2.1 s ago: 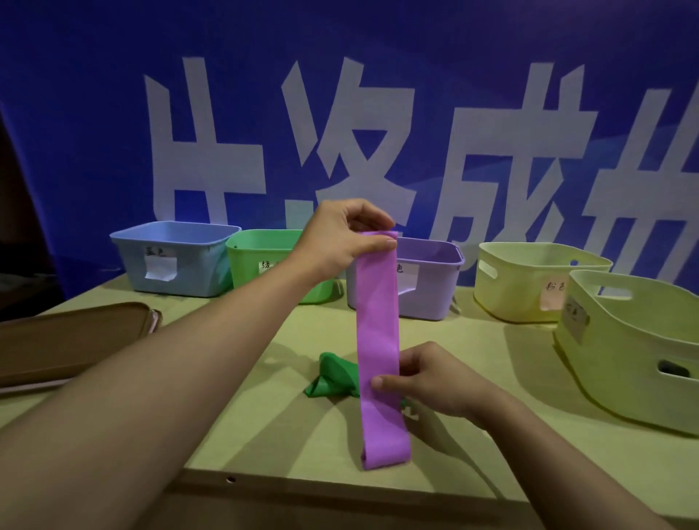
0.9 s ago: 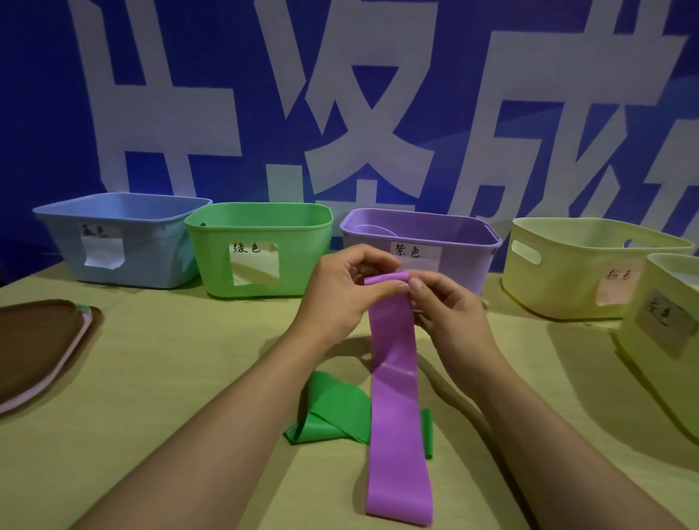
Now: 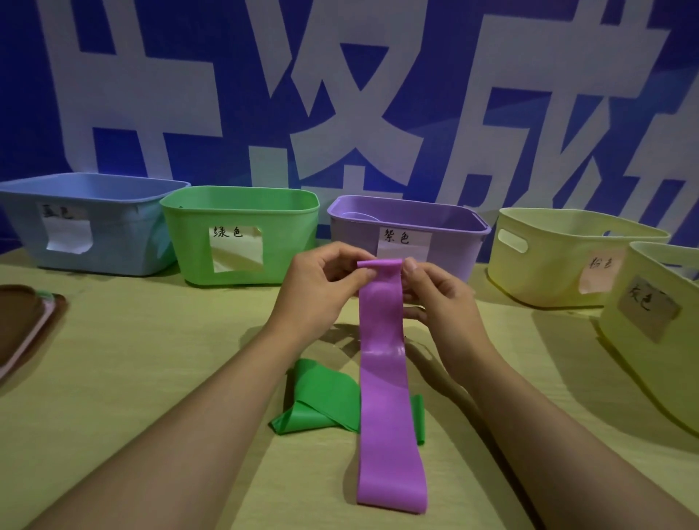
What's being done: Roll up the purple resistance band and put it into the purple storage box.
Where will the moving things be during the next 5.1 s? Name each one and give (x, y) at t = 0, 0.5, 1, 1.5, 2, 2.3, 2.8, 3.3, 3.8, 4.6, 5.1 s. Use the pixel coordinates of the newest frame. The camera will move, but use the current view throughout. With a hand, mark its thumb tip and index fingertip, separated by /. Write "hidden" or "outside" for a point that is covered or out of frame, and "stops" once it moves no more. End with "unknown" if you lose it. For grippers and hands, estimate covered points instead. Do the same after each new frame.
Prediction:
left hand: (372, 275)/(374, 261) (382, 282)/(383, 264) (376, 277)/(378, 264) (378, 276)/(378, 264) (377, 269)/(377, 264) (375, 273)/(376, 266) (380, 282)/(379, 269) (385, 277)/(381, 272) (380, 277)/(380, 278) (385, 291)/(382, 274) (379, 260)/(381, 288)
right hand: (409, 260)/(388, 265) (401, 268)/(388, 270) (396, 278)/(390, 263) (398, 279)/(393, 264) (396, 279)/(389, 266) (400, 271)/(392, 262) (397, 274)/(387, 280) (393, 281)/(385, 275) (391, 281)/(384, 273) (395, 276)/(385, 281) (392, 283)/(385, 277)

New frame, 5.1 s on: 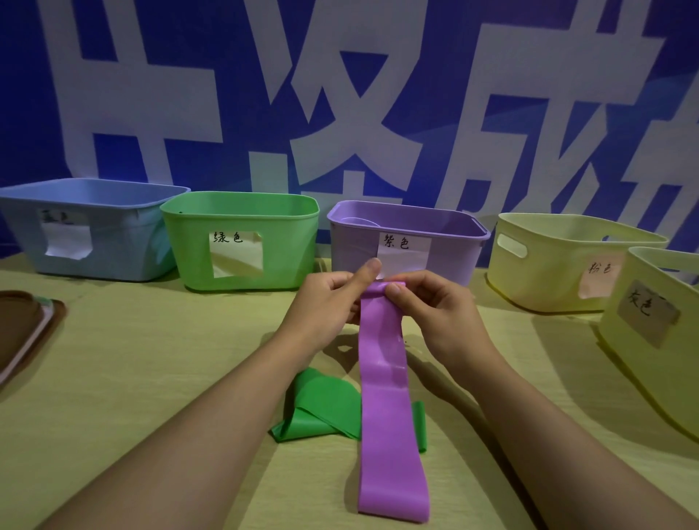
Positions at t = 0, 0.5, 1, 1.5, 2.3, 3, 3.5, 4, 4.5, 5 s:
purple resistance band: (386, 397) (387, 396) (389, 398) (390, 391) (388, 387) (387, 374) (390, 371) (387, 362) (387, 363) (390, 354)
left hand: (380, 265)/(381, 293) (384, 276)/(380, 288) (389, 292)/(384, 282) (384, 268)/(385, 294) (388, 290)/(386, 292) (381, 274)/(383, 299) (388, 292)/(387, 291) (384, 278)/(385, 295) (387, 286)/(386, 298) (387, 291)/(385, 293)
right hand: (392, 288)/(385, 282) (407, 269)/(382, 286) (399, 275)/(386, 292) (396, 283)/(386, 283) (401, 271)/(384, 293) (393, 286)/(384, 289) (405, 272)/(385, 298) (393, 284)/(383, 293) (409, 267)/(388, 303) (394, 284)/(383, 298)

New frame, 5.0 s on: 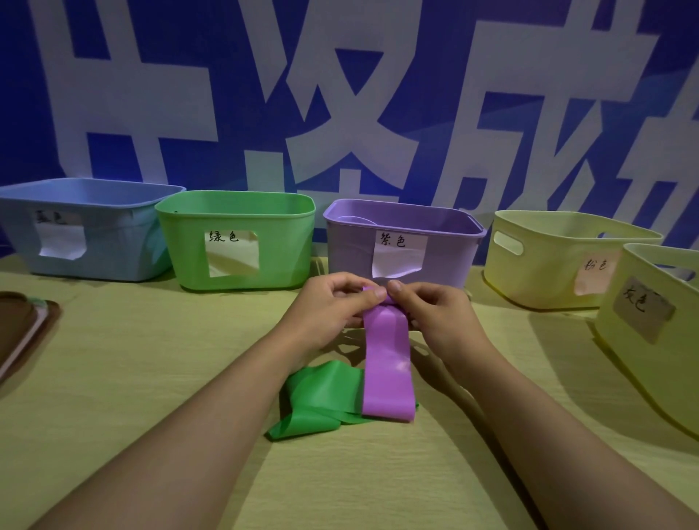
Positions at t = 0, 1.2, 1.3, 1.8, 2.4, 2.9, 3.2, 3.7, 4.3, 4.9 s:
purple resistance band: (387, 352) (390, 345) (389, 343) (388, 339) (388, 333) (388, 323) (381, 322) (374, 313) (377, 308) (384, 309)
left hand: (383, 289)/(381, 291) (387, 309)/(384, 291) (389, 308)/(383, 291) (378, 274)/(379, 307) (382, 279)/(377, 301) (381, 289)/(376, 293) (380, 297)/(373, 289) (377, 273)/(373, 298) (378, 292)/(378, 300) (383, 310)/(383, 295)
right hand: (390, 282)/(380, 296) (389, 284)/(379, 304) (389, 286)/(381, 301) (390, 289)/(381, 289) (403, 269)/(382, 299) (393, 281)/(382, 296) (392, 290)/(382, 288) (386, 298)/(380, 281) (393, 283)/(383, 281) (391, 284)/(384, 303)

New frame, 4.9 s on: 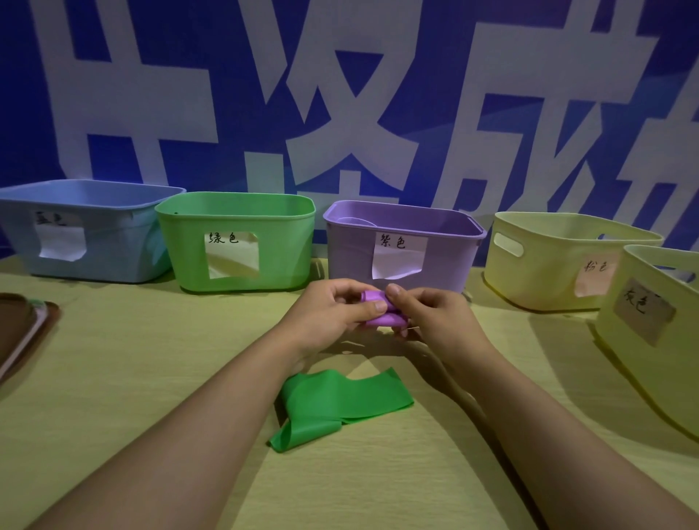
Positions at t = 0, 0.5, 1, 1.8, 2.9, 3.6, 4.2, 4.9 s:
purple resistance band: (384, 310) (381, 305) (386, 304) (381, 296) (374, 298) (379, 286) (396, 281) (401, 290)
left hand: (383, 311)/(383, 297) (380, 284)/(378, 308) (381, 296)/(378, 298) (380, 318)/(375, 284) (376, 287)/(375, 297) (372, 279)/(377, 278) (388, 285)/(392, 282) (381, 280)/(381, 270)
right hand: (391, 286)/(383, 304) (389, 293)/(386, 292) (397, 273)/(376, 309) (393, 296)/(384, 295) (390, 288)/(385, 281) (392, 282)/(380, 284) (402, 273)/(389, 279) (409, 281)/(396, 282)

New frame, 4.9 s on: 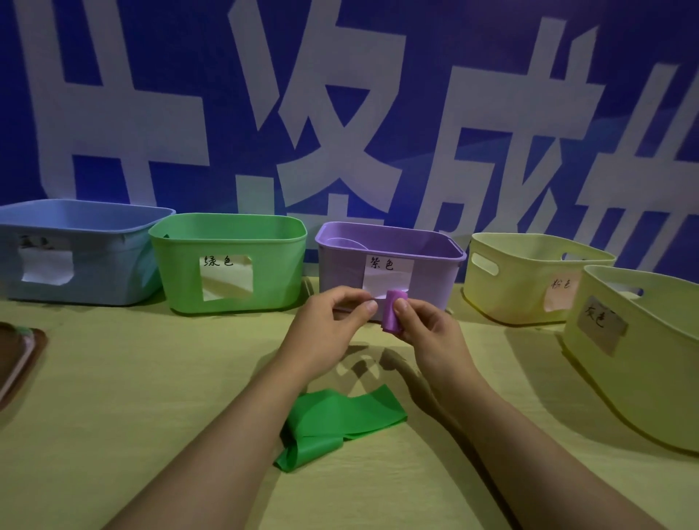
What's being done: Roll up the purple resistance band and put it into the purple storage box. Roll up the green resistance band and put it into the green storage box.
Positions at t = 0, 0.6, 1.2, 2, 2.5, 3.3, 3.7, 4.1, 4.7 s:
purple resistance band: (393, 310) (381, 220) hidden hidden hidden hidden hidden hidden hidden
green resistance band: (334, 421) (334, 421) (334, 421) (332, 420) (326, 415) (397, 358) (433, 402) (423, 446) (380, 414)
left hand: (374, 302)/(373, 292) (339, 285)/(331, 273) (328, 283)/(322, 274) (351, 293)/(344, 287) (337, 327)/(359, 327) (402, 325)/(409, 314) (434, 359)/(447, 357) (427, 386)/(437, 382) (388, 313)/(380, 299)
right hand: (400, 302)/(388, 303) (373, 216)/(380, 224) (376, 239)/(387, 240) (365, 392)/(397, 395) (367, 337)/(369, 348) (393, 162)/(405, 172) (430, 151)/(433, 159) (398, 217)/(396, 219) (380, 274)/(376, 273)

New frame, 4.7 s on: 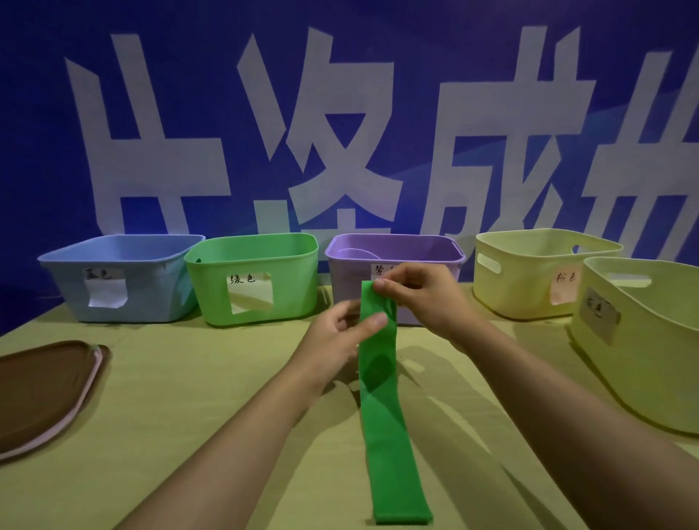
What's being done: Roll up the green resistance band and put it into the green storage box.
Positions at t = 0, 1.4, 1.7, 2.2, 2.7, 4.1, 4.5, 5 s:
left hand: (385, 316)/(379, 304) (361, 306)/(362, 297) (363, 304)/(364, 289) (359, 299)/(363, 293) (358, 301)/(362, 291) (363, 311)/(366, 305) (366, 317)/(368, 306) (363, 306)/(365, 316)
right hand: (377, 282)/(375, 281) (379, 309)/(373, 305) (379, 307)/(373, 305) (377, 305)/(374, 297) (384, 302)/(376, 289) (377, 304)/(369, 311) (376, 310)/(369, 307) (375, 316)/(367, 307)

